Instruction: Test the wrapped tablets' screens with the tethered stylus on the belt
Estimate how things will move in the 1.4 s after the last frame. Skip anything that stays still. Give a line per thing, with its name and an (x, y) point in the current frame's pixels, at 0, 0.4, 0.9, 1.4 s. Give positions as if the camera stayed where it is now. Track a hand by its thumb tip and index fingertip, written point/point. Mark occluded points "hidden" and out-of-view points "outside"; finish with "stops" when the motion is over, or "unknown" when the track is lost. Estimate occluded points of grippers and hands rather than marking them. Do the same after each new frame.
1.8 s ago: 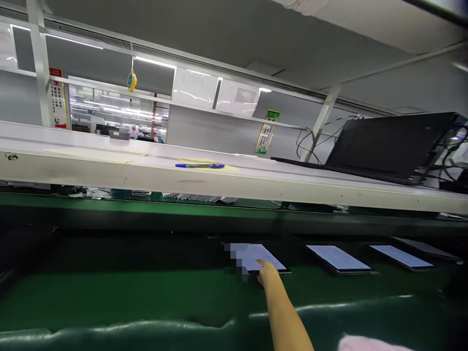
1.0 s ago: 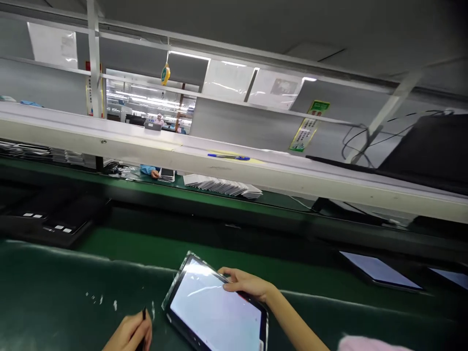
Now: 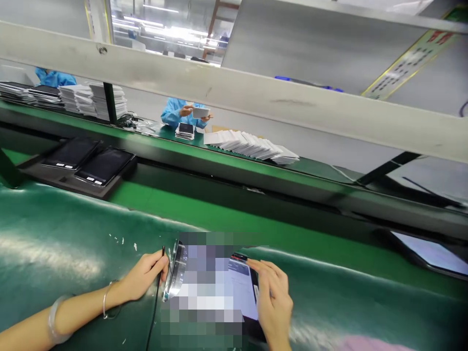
right hand: (258, 273)/(245, 266) (201, 276)/(194, 255) (212, 269)/(204, 255) (238, 272)/(228, 273)

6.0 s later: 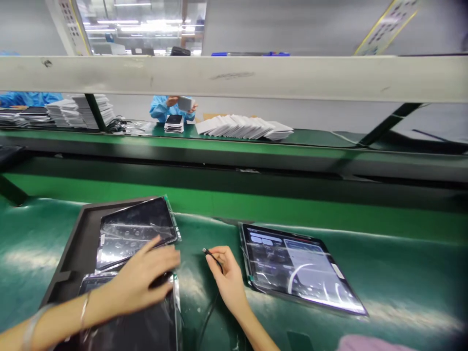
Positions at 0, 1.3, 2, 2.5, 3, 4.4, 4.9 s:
black tethered stylus cable: (209, 253) (262, 240) (261, 239) (186, 294) (185, 284) (180, 293) (179, 294)
plastic-wrapped tablet: (128, 317) (128, 317) (128, 317) (128, 317) (128, 317) (124, 325) (122, 328)
left hand: (168, 272)/(181, 251) (133, 234)/(142, 224) (158, 279)/(168, 260) (104, 284)/(119, 258) (154, 293)/(146, 295) (75, 304)/(74, 290) unknown
right hand: (208, 255)/(210, 256) (262, 243)/(262, 243) (261, 242)/(261, 240) (185, 296)/(190, 307) (187, 283)/(189, 292) (179, 292)/(183, 305) (196, 272)/(191, 276)

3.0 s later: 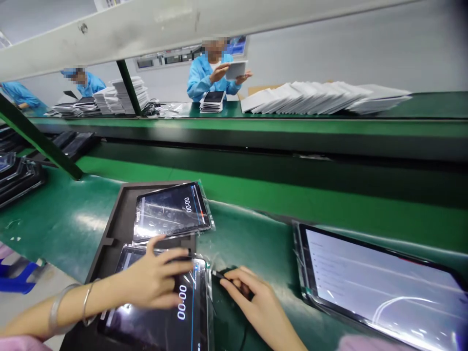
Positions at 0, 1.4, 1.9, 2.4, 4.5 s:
black tethered stylus cable: (219, 276) (213, 284) (213, 285) (213, 285) (312, 233)
left hand: (186, 276)/(177, 275) (117, 266)/(117, 254) unknown
right hand: (221, 276)/(223, 285) (212, 282)/(216, 296) (233, 267)/(226, 270) (246, 262)/(237, 268) (302, 242)/(296, 238)

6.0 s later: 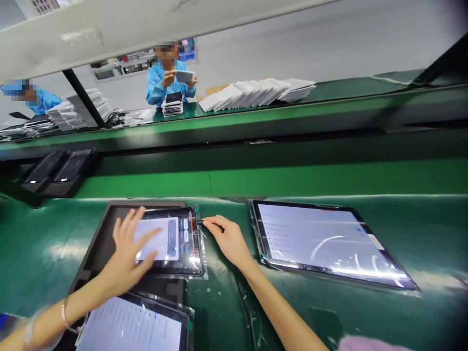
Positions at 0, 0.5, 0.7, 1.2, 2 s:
left hand: (148, 244)/(157, 228) (170, 265)/(185, 250) (171, 262)/(185, 247) (170, 263)/(186, 253) (177, 234)/(188, 230)

